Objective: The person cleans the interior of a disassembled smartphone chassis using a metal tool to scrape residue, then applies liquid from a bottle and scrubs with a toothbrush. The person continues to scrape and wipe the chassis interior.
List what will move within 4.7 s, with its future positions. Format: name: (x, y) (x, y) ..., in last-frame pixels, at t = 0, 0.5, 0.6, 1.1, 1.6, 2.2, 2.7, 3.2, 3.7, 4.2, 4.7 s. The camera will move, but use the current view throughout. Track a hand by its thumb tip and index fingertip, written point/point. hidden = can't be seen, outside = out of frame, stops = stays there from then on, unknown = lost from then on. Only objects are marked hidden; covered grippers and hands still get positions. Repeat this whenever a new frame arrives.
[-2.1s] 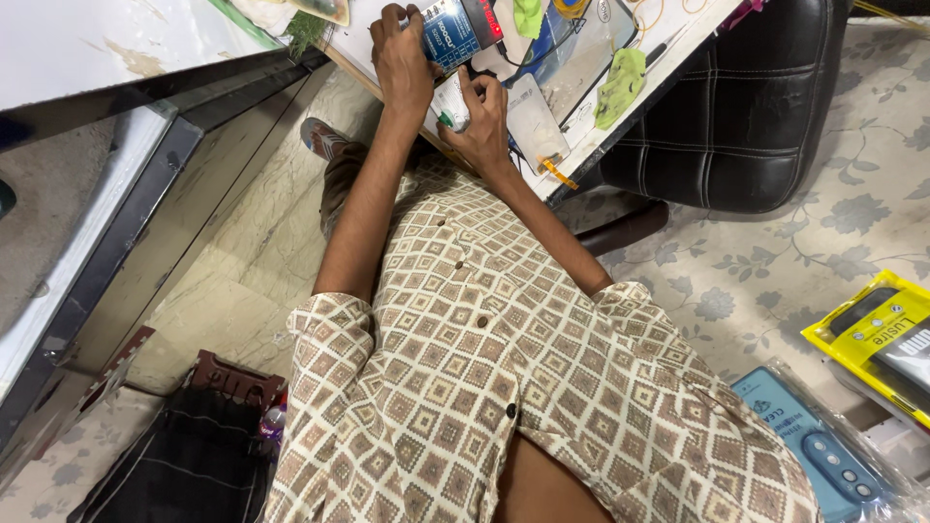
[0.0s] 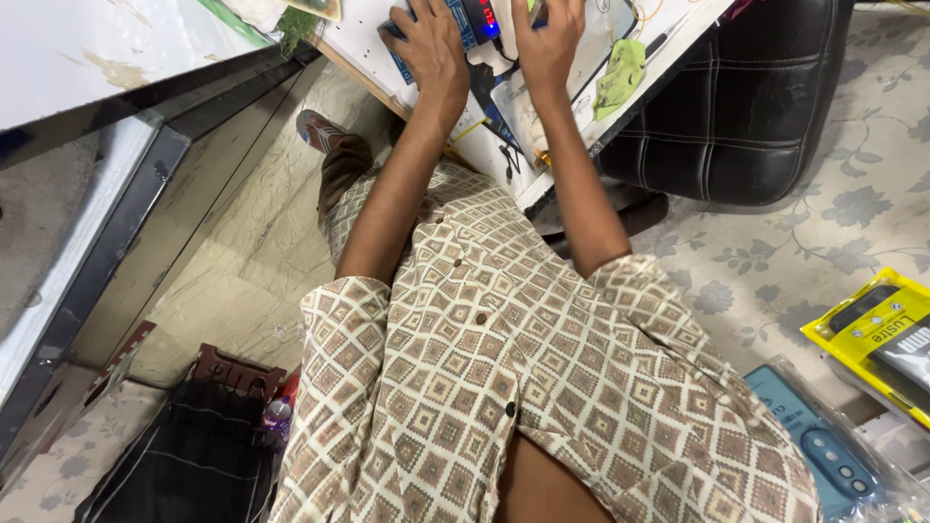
blue circuit board with red display: (453, 25) (462, 16) (464, 16) (597, 156) (597, 156) (597, 156) (597, 156) (597, 156) (597, 156) hidden hidden
left hand: (429, 18)/outside (431, 33)/outside (430, 29)/outside (433, 71)/(404, 14) (408, 241)/(395, 218) (399, 305)/(390, 286) outside outside outside outside outside

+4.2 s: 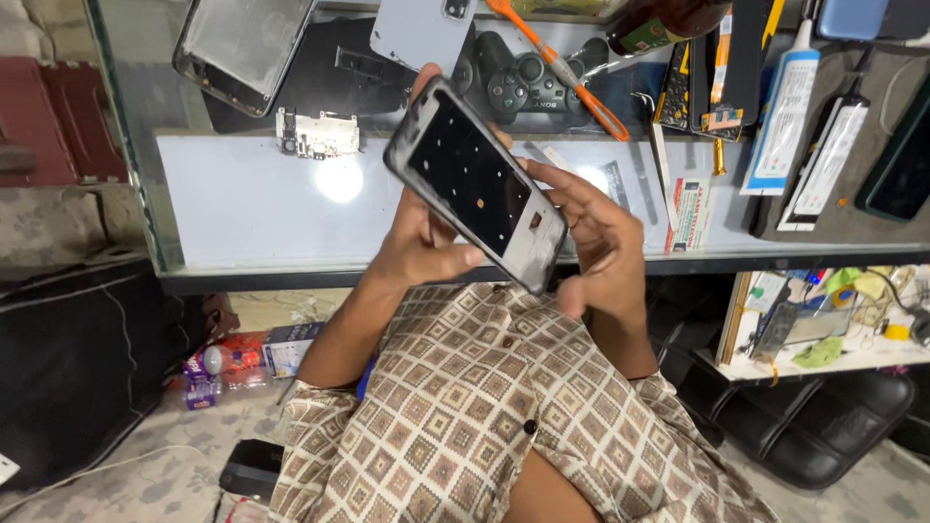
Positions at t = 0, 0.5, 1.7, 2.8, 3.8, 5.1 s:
smartphone chassis with black and grey panel: (477, 185) (501, 167) (499, 165) (429, 202) (454, 202) (456, 188)
long straight metal tweezers: (562, 163) hidden hidden (585, 174) (613, 256) (616, 232)
left hand: (480, 250)/(451, 100) (429, 160)/(399, 107) (448, 141)/(435, 132) (413, 239)/(371, 124) (424, 199)/(402, 104) (499, 234)/(516, 217)
right hand: (553, 308)/(541, 171) (508, 233)/(567, 154) (499, 224)/(556, 164) (596, 199)/(610, 168) (601, 243)/(588, 224) (593, 221)/(603, 170)

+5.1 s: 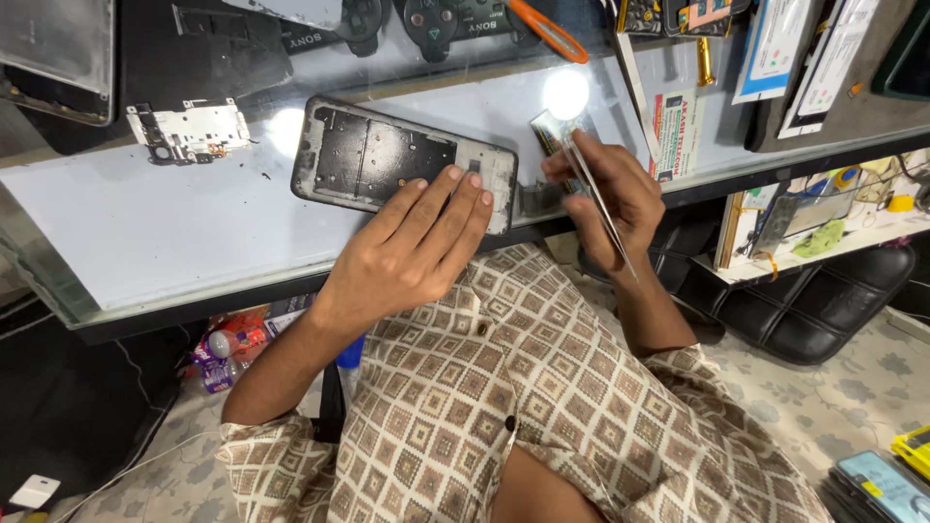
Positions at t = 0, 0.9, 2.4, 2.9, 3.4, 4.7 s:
long straight metal tweezers: (600, 203) (596, 214) (599, 209) (579, 205) (559, 203) (518, 192)
left hand: (463, 216)/(481, 195) (467, 225)/(475, 203) (470, 227)/(475, 210) stops
right hand: (572, 196)/(580, 129) (547, 180)/(575, 186) (532, 180)/(550, 178) (526, 183)/(542, 180) (505, 185)/(525, 177) (458, 180)/(479, 165)

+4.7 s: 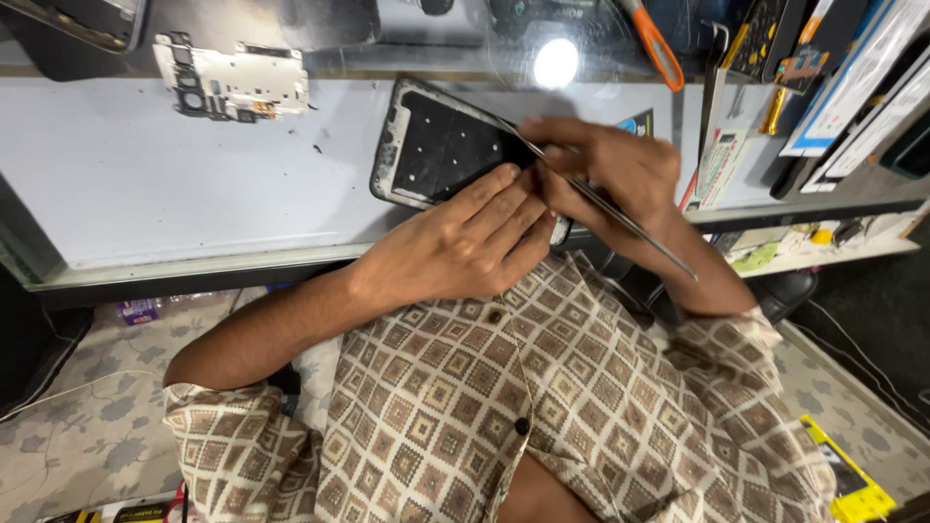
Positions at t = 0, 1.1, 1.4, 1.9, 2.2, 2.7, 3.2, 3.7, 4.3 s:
long straight metal tweezers: (602, 203) (564, 201) (568, 199) (598, 196) (580, 206) (604, 194) (598, 181) (565, 158) (529, 145)
right hand: (537, 177)/(563, 165) (521, 165)/(537, 162) (530, 172)/(537, 162) (527, 160)/(546, 156) (524, 161)/(541, 158) (531, 156)/(551, 154) (515, 143)/(539, 141) (498, 136)/(517, 130) (467, 137)/(487, 125)

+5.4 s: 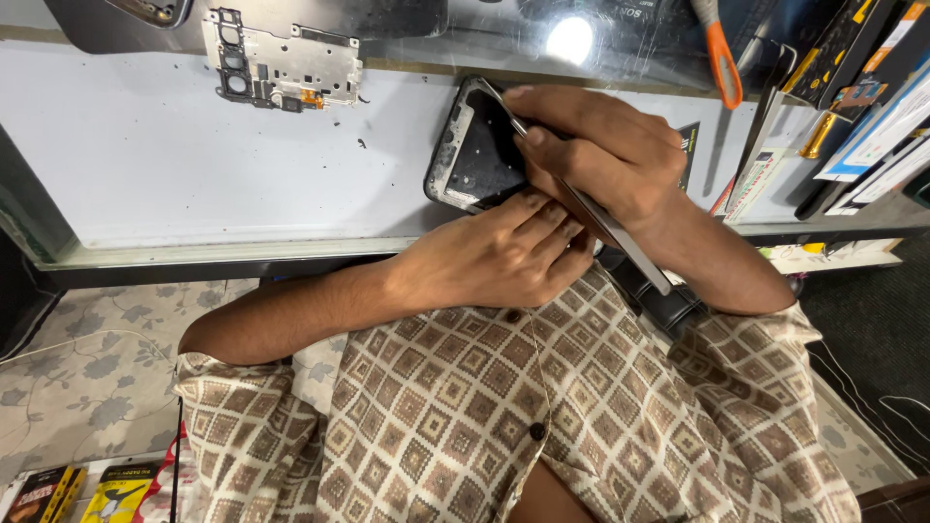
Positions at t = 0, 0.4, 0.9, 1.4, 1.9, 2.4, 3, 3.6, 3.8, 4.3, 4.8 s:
smartphone chassis with black and grey panel: (514, 166) (512, 167) (513, 163) (510, 165) (510, 167) (512, 168) (509, 171) (509, 170) (505, 168) (507, 166) (536, 206)
long straight metal tweezers: (578, 196) (614, 153) (608, 154) (597, 158) (600, 155) (596, 154) (594, 157) (595, 157) (597, 150) (640, 213) (800, 249)
left hand: (570, 243)/(564, 225) (565, 244)/(576, 223) (561, 236)/(572, 219) (562, 239)/(572, 223) (564, 244)/(570, 223) (565, 247)/(574, 222) (563, 250)/(575, 225) (559, 246)/(573, 226) (560, 244)/(570, 224) (558, 239)/(563, 223) (597, 282)/(617, 279)
right hand: (521, 139)/(545, 142) (541, 124)/(556, 96) (537, 129)/(511, 121) (515, 148)/(500, 122) (512, 130)/(500, 113) (510, 135)/(497, 121) (506, 136)/(498, 122) (503, 136)/(499, 121) (509, 128)/(502, 112) (567, 160)/(569, 134) (802, 239)/(735, 190)

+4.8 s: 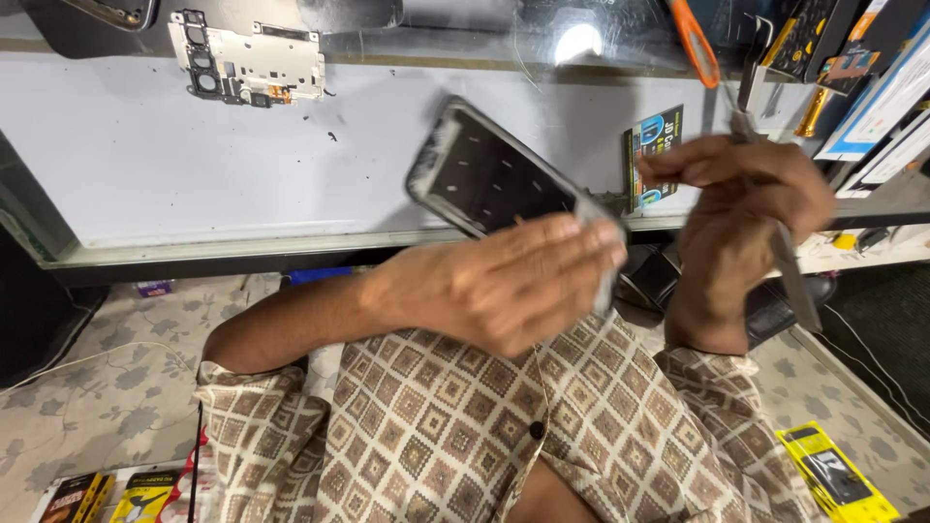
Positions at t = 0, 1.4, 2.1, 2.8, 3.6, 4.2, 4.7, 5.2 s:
smartphone chassis with black and grey panel: (511, 196) (504, 185) (496, 153) (493, 146) (481, 121) (488, 99) (487, 97) (473, 95)
long straight metal tweezers: (772, 221) (648, 202) (641, 208) (629, 225) (608, 222) (606, 206) (624, 174) (685, 128)
left hand: (578, 270)/(596, 265) (490, 249)/(507, 179) (487, 213)/(526, 145) (490, 212)/(531, 136) (521, 188)/(522, 131) (520, 165)/(527, 116) (518, 162)/(530, 111) (497, 147)/(534, 112)
right hand: (769, 208)/(705, 166) (585, 188)/(636, 169) (616, 156)/(635, 127) (603, 152)/(620, 141) (593, 149)/(609, 148) (594, 126)/(613, 118) (604, 92)/(619, 100) (626, 88)/(642, 92)

